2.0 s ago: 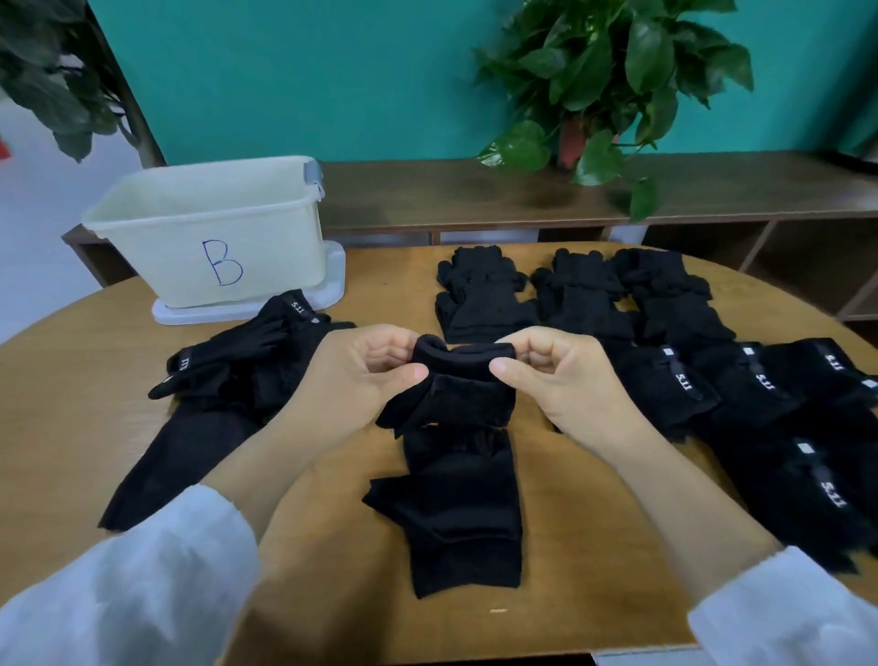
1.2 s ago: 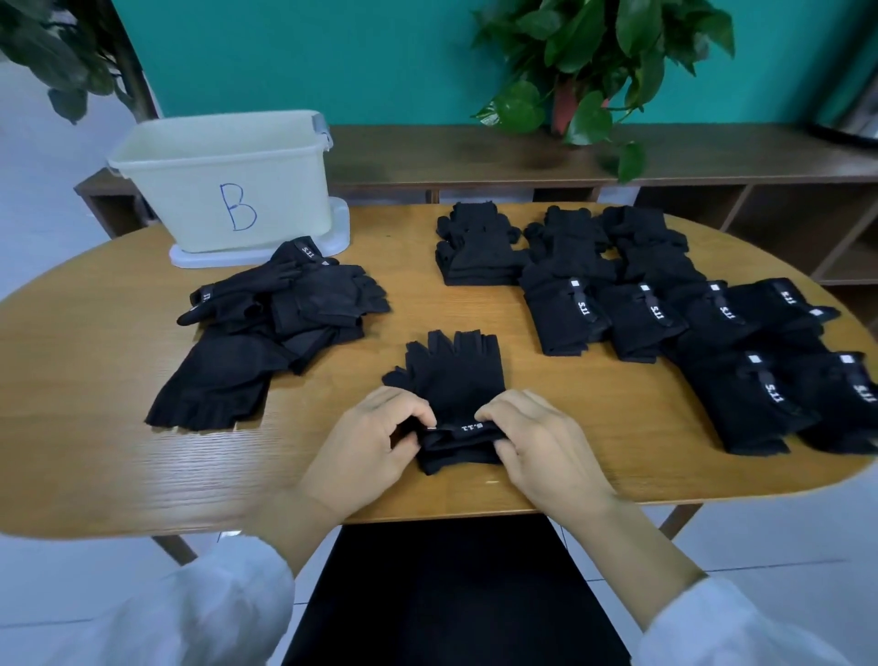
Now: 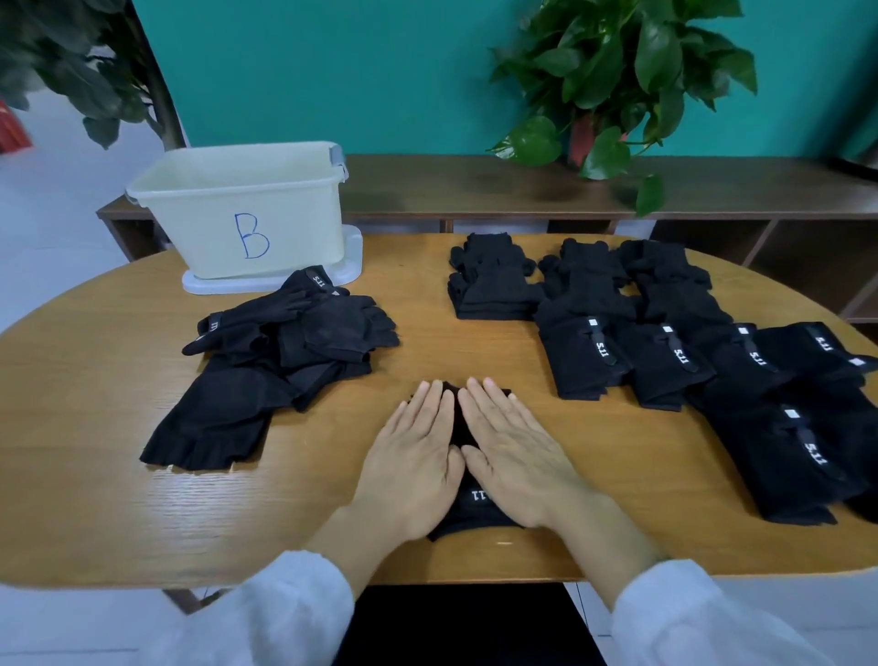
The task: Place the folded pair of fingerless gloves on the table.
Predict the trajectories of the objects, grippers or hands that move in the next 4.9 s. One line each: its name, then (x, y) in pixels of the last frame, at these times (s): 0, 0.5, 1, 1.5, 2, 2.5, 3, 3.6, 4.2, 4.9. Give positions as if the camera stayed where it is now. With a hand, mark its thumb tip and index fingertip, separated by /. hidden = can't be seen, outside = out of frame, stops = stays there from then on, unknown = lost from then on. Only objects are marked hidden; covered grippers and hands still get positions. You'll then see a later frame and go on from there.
black fingerless glove: (464, 450) (468, 447) (468, 448) (473, 448) (469, 418) (472, 421) (452, 436) (603, 455) (647, 439) (726, 453)
black fingerless glove: (466, 525) (466, 525) (475, 517) (475, 469) (468, 431) (471, 434) (449, 445) (606, 464) (664, 449) (662, 443)
left hand: (461, 433)/(448, 379) (438, 455)/(418, 384) (453, 524)/(451, 466) (463, 506)/(451, 459) (432, 402)/(423, 402) (428, 401)/(420, 400) (470, 498)/(442, 481) (628, 502)/(629, 439) (670, 459)/(660, 405) (670, 456)/(649, 390)
right hand: (465, 434)/(462, 380) (502, 422)/(499, 379) (491, 547)/(482, 448) (507, 460)/(501, 455) (505, 402)/(514, 428) (515, 408)/(533, 407) (474, 466)/(472, 419) (644, 495)/(658, 465) (686, 464)/(710, 425) (668, 469)/(692, 433)

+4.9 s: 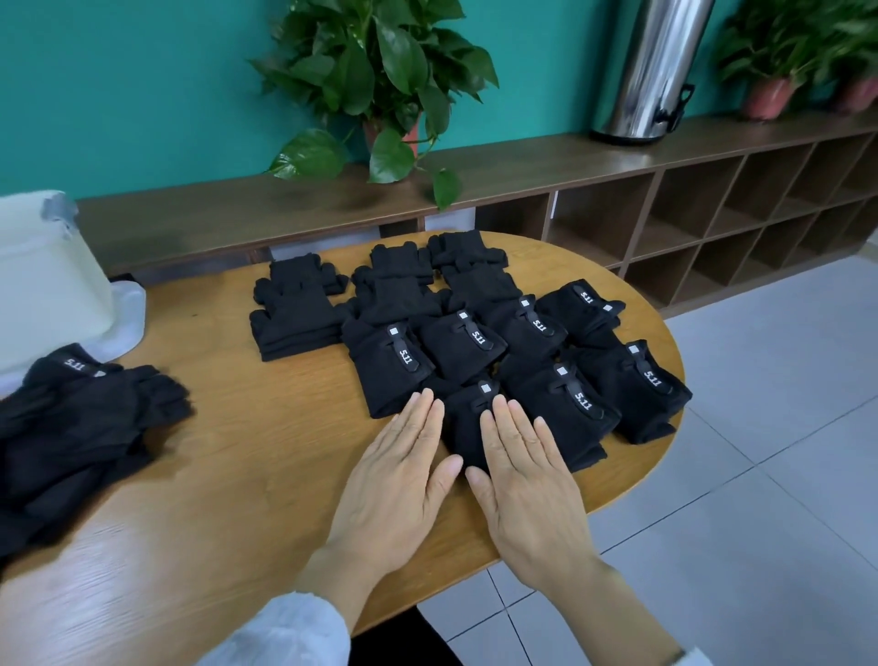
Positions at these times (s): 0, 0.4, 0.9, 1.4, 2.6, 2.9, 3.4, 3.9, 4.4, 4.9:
black fingerless glove: outside outside outside outside outside outside (130, 420) (241, 459) (271, 511) (261, 512)
left hand: (456, 454)/(438, 390) (339, 477)/(321, 407) outside/(9, 520) outside outside outside outside/(2, 359) (183, 504)/(202, 480) (198, 487)/(206, 436) (211, 527)/(195, 451)
right hand: (472, 459)/(492, 414) (409, 435)/(439, 391) (20, 509)/(106, 402) outside outside outside (82, 354)/(86, 351) (261, 503)/(249, 481) (247, 484)/(235, 450) (226, 524)/(269, 434)

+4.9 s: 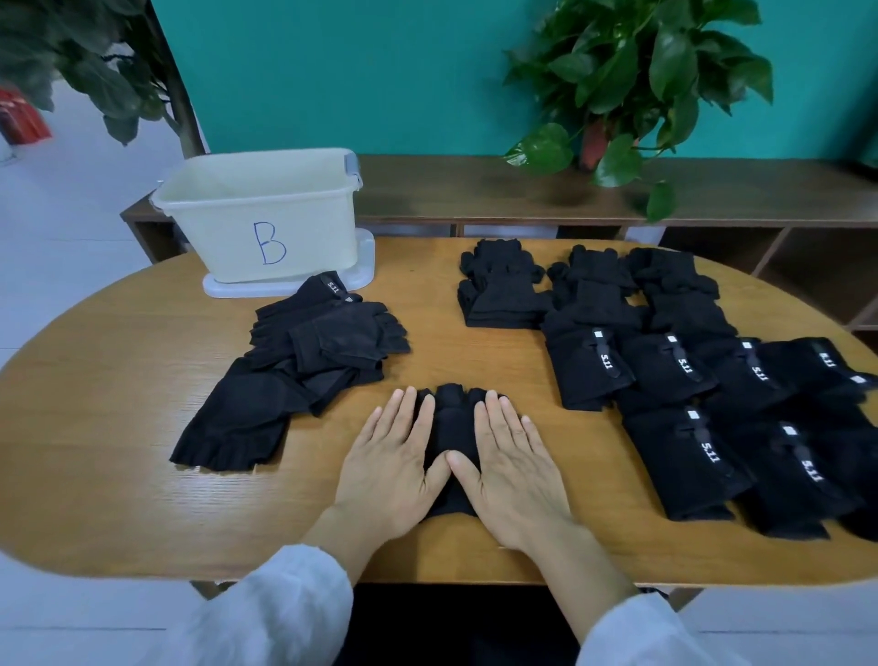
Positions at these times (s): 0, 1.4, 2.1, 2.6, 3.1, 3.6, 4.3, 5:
black fingerless glove: (346, 336) (346, 336) (306, 330) (311, 323) (363, 337) (431, 346) (452, 335) (463, 429)
left hand: (450, 450)/(425, 385) (299, 340)/(295, 333) (308, 344)/(282, 314) (308, 334)/(303, 319) (332, 266)/(348, 266) (387, 292)/(396, 292) (421, 314)/(439, 307) (414, 489)/(436, 466)
right hand: (461, 452)/(485, 392) (320, 347)/(318, 320) (314, 342)/(299, 317) (320, 313)/(312, 303) (383, 261)/(376, 270) (459, 290)/(446, 291) (488, 323)/(477, 324) (496, 509)/(478, 464)

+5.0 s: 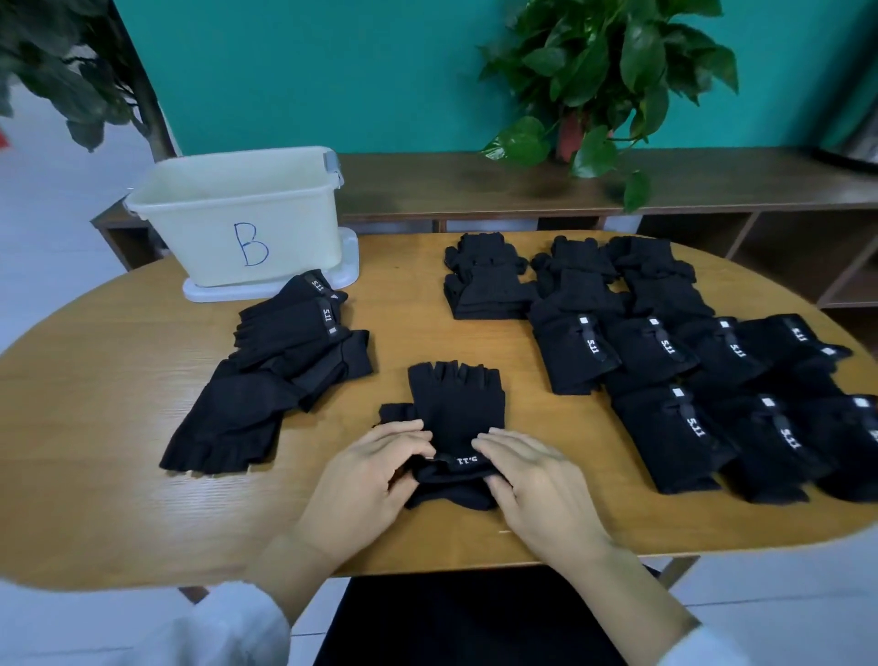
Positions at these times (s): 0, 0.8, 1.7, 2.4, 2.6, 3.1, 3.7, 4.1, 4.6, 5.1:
black fingerless glove: (450, 492) (450, 492) (450, 492) (450, 492) (450, 492) (450, 492) (468, 498) (468, 414) (462, 412) (447, 422)
black fingerless glove: (457, 419) (448, 431) (473, 434) (471, 433) (471, 433) (471, 433) (468, 446) (469, 402) (462, 399) (447, 410)
left hand: (411, 481)/(432, 457) (394, 474)/(407, 456) (447, 407)/(452, 378) (438, 432)/(421, 375) (421, 439)/(409, 383) (457, 510)/(458, 449) (451, 542)/(450, 453) (434, 408)/(433, 394) (434, 403)/(420, 384) (459, 445)/(426, 392)
right hand: (493, 496)/(474, 453) (478, 497)/(451, 481) (516, 411)/(490, 386) (474, 418)/(487, 371) (525, 425)/(517, 386) (478, 509)/(485, 445) (493, 499)/(481, 452) (497, 403)/(505, 405) (498, 396)/(514, 381) (476, 424)/(449, 386)

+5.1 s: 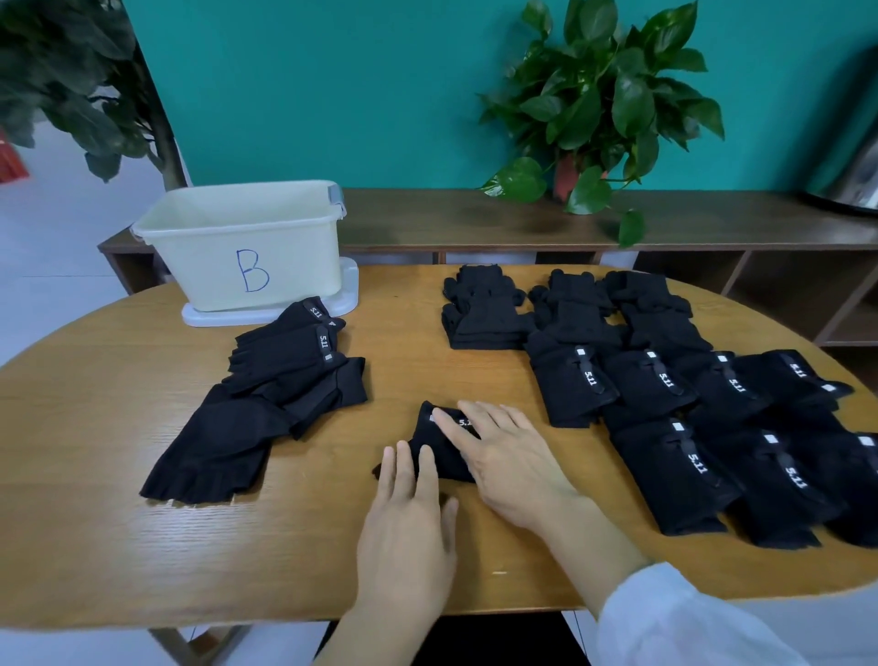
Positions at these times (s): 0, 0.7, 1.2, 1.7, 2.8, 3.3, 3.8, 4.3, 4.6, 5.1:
black fingerless glove: (442, 453) (538, 479) (571, 471) (575, 466) hidden hidden hidden hidden hidden hidden
black fingerless glove: (442, 441) (534, 464) (558, 456) (577, 452) stops
black fingerless glove: (285, 354) (285, 354) (285, 354) (285, 354) (285, 354) (285, 354) (289, 347) (267, 313) (300, 333) (390, 336)
left hand: (452, 477)/(420, 421) (542, 512)/(526, 447) (528, 474)/(558, 433) (577, 510)/(568, 432) (256, 402)/(273, 367) (302, 325)/(304, 324) (303, 316)/(316, 312) (249, 278)/(249, 273) (266, 289)/(273, 271) (348, 320)/(351, 301)
right hand: (471, 455)/(444, 415) (556, 511)/(566, 466) (584, 506)/(587, 468) (598, 495)/(593, 467) (388, 421)/(378, 383) (313, 350)/(345, 363) (313, 348)/(328, 328) (309, 290)/(292, 272) (337, 282)/(325, 263) (415, 299)/(409, 287)

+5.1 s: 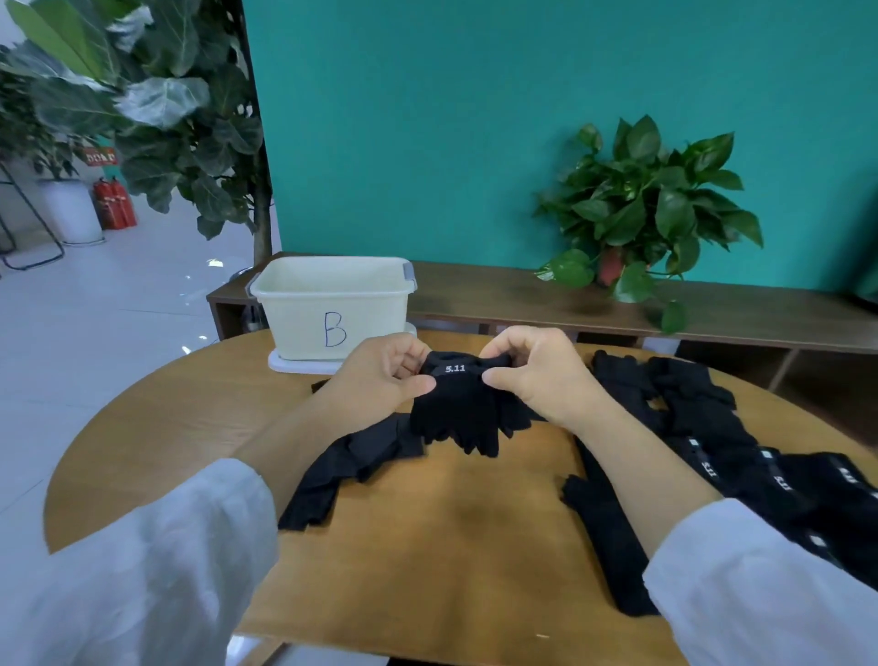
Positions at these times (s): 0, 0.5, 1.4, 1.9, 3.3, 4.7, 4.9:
black fingerless glove: (464, 402) (457, 538) (459, 523) stops
black fingerless glove: (318, 488) (318, 488) (318, 488) (318, 488) (295, 479) (453, 413) (474, 415)
left hand: (429, 385)/(435, 371) (397, 570)/(424, 579) (449, 527)/(420, 462) (375, 501)/(370, 467) (302, 436)/(300, 435) (432, 362)/(443, 361) (451, 374)/(461, 369)
right hand: (486, 374)/(482, 364) (488, 624)/(471, 600) (463, 532)/(479, 480) (487, 506)/(491, 477) (328, 434)/(349, 436) (472, 368)/(462, 363) (492, 380)/(482, 373)

